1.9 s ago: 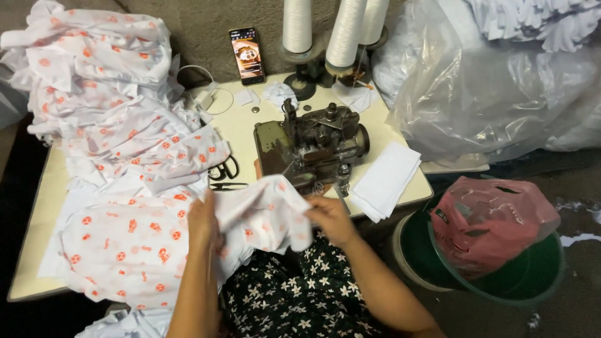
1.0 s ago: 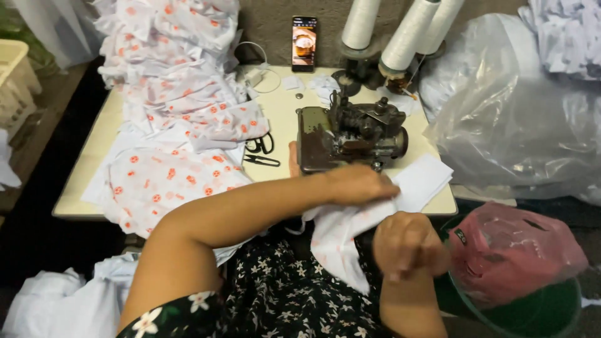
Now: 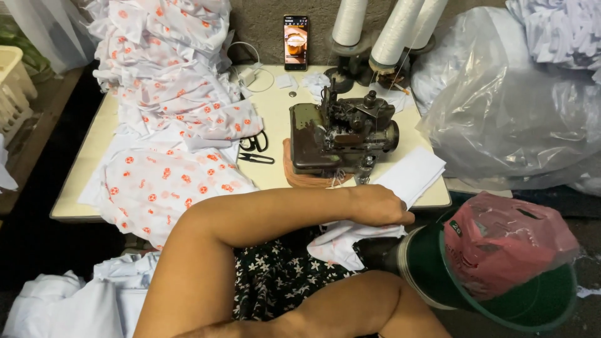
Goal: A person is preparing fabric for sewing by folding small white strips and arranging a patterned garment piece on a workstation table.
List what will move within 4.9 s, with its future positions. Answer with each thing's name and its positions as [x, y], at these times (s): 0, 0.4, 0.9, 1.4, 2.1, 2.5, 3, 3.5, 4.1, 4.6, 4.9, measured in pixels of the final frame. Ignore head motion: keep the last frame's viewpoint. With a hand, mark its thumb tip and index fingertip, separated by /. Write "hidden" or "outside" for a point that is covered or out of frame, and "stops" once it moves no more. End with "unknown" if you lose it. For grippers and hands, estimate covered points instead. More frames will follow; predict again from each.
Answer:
white garment piece with orange print: [343, 241] [356, 236] [296, 231] [337, 278] [285, 214] [289, 187] [285, 177] [285, 175] [282, 170] [284, 164] [287, 168]
left hand: [393, 218]/[401, 220] [389, 212]/[384, 203] [287, 203]/[286, 202] [309, 237]/[317, 224] [247, 177]/[251, 168] [327, 155]/[328, 150] [328, 175]/[333, 157] [328, 170]/[332, 160] [328, 165]/[330, 156] [333, 167]/[324, 142] [321, 139]/[319, 124]
right hand: [248, 278]/[237, 202] [329, 218]/[366, 173] [344, 230]/[340, 231] [367, 243]/[357, 245] [319, 215]/[320, 203] [322, 176]/[318, 177] [334, 178]/[335, 178] [320, 189]/[322, 188] [324, 193]/[317, 190] [322, 191]/[316, 186] [318, 192]/[313, 183]

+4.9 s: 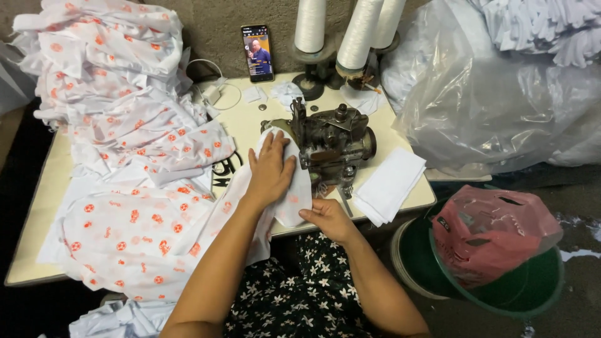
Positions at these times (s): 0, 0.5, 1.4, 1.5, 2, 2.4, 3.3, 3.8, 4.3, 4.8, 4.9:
white garment piece with orange print: [263, 192] [263, 196] [253, 201] [253, 201] [253, 200] [254, 196] [258, 189] [260, 190] [266, 187] [279, 182] [278, 182]
left hand: [294, 158]/[289, 141] [276, 233]/[260, 214] [303, 193]/[305, 180] [303, 191]/[305, 178] [306, 188]/[304, 174] [307, 185]/[305, 173] [309, 194]/[307, 179] [309, 198]/[307, 186] [308, 191]/[307, 182] [300, 175]/[293, 152] [295, 169]/[288, 145]
right hand: [298, 212]/[292, 203] [295, 217]/[292, 206] [299, 225]/[290, 209] [300, 225]/[290, 211] [301, 224]/[291, 211] [301, 221]/[291, 212] [303, 220]/[294, 214] [307, 222]/[299, 211] [307, 225]/[298, 213] [295, 222]/[290, 202] [290, 217]/[285, 198]

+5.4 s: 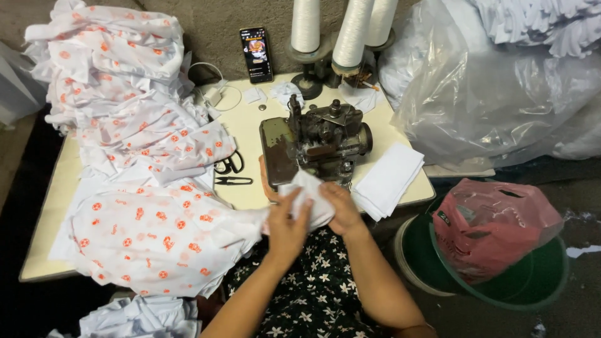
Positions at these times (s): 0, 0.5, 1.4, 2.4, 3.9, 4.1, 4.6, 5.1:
white garment piece with orange print: [296, 205] [310, 209] [297, 244] [186, 203] [265, 217] [255, 217] [245, 214] [258, 208]
left hand: [314, 203]/[304, 188] [330, 226]/[310, 188] [286, 240]/[292, 238] [241, 240]/[233, 232] [292, 168]/[281, 160] [296, 175]/[295, 168] [320, 189]/[306, 163] [335, 200]/[338, 188]
right hand: [318, 186]/[315, 188] [325, 185]/[321, 195] [315, 260]/[307, 238] [257, 223]/[259, 221] [296, 214]/[285, 208] [299, 217]/[289, 214] [299, 222]/[291, 219] [368, 193]/[370, 189]

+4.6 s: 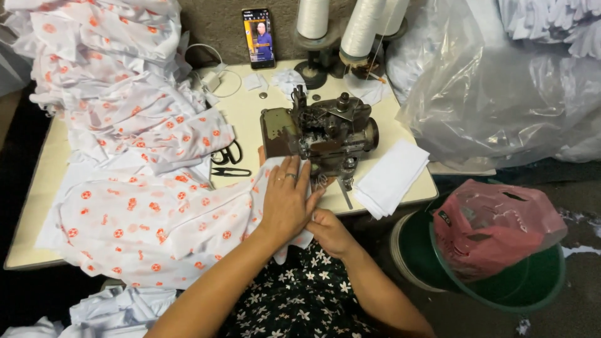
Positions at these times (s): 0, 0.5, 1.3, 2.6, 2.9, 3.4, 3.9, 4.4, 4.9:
white garment piece with orange print: [242, 211] [254, 209] stops
white fabric strip: hidden hidden hidden [396, 174] [429, 163] [367, 178] [348, 181] [331, 185] [335, 191]
left hand: [323, 190]/[309, 163] [338, 203]/[341, 191] [369, 191]/[359, 179] [366, 190]/[362, 196] [366, 195]/[361, 197] [384, 190]/[373, 180] [342, 169]/[338, 168] [306, 178]/[307, 175] [316, 188]/[322, 184]
right hand: [299, 222]/[291, 219] [370, 194]/[372, 190] [373, 193]/[375, 190] [426, 162]/[419, 163] [472, 165]/[486, 168] [384, 190]/[411, 146] [376, 177]/[377, 159] [367, 197]/[363, 191] [367, 191]/[367, 190]

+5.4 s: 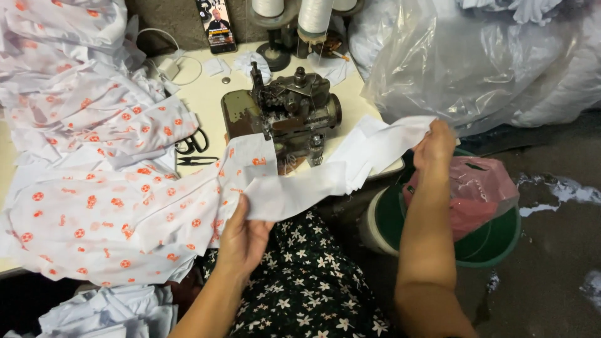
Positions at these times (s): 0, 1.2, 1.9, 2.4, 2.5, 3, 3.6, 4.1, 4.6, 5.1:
white garment piece with orange print: [221, 188] [221, 188] [221, 188] [221, 188] [221, 188] [221, 188] [221, 188] [221, 188] [221, 188] [208, 188]
white fabric strip: [291, 192] [294, 235] [307, 257] [272, 208] [267, 203] [271, 210] [271, 187] [279, 185] [278, 192] [281, 201]
white fabric strip: [399, 139] [345, 177] [350, 173] [356, 162] stops
left hand: [243, 196]/[254, 182] [283, 248]/[274, 219] [310, 252]/[310, 259] [269, 177]/[272, 183] [252, 171]/[252, 175] [230, 172]/[232, 177] [243, 143]/[239, 138] [265, 134]/[262, 121] [263, 139]/[257, 130] [293, 168]/[273, 142]
right hand: [433, 123]/[432, 125] [325, 200]/[321, 201] [365, 151]/[365, 150] [288, 220]/[287, 212] [288, 211]/[286, 210] [297, 234]/[287, 223] [294, 223]/[301, 225] [294, 231]/[290, 226] [292, 237]/[292, 236] [287, 235]/[286, 227]

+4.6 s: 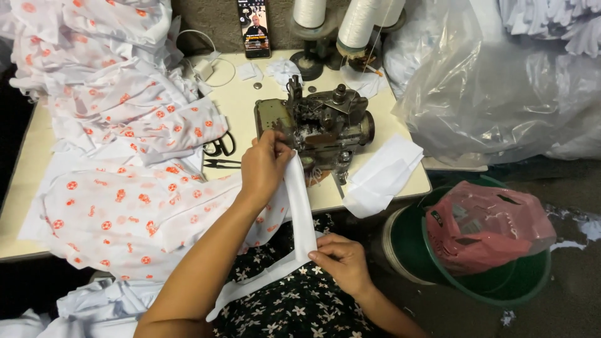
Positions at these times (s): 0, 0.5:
white garment piece with orange print: [235, 202] [233, 188]
left hand: [289, 151]/[284, 142] [317, 184]/[299, 156]
right hand: [309, 255]/[309, 253] [303, 249]/[302, 240]

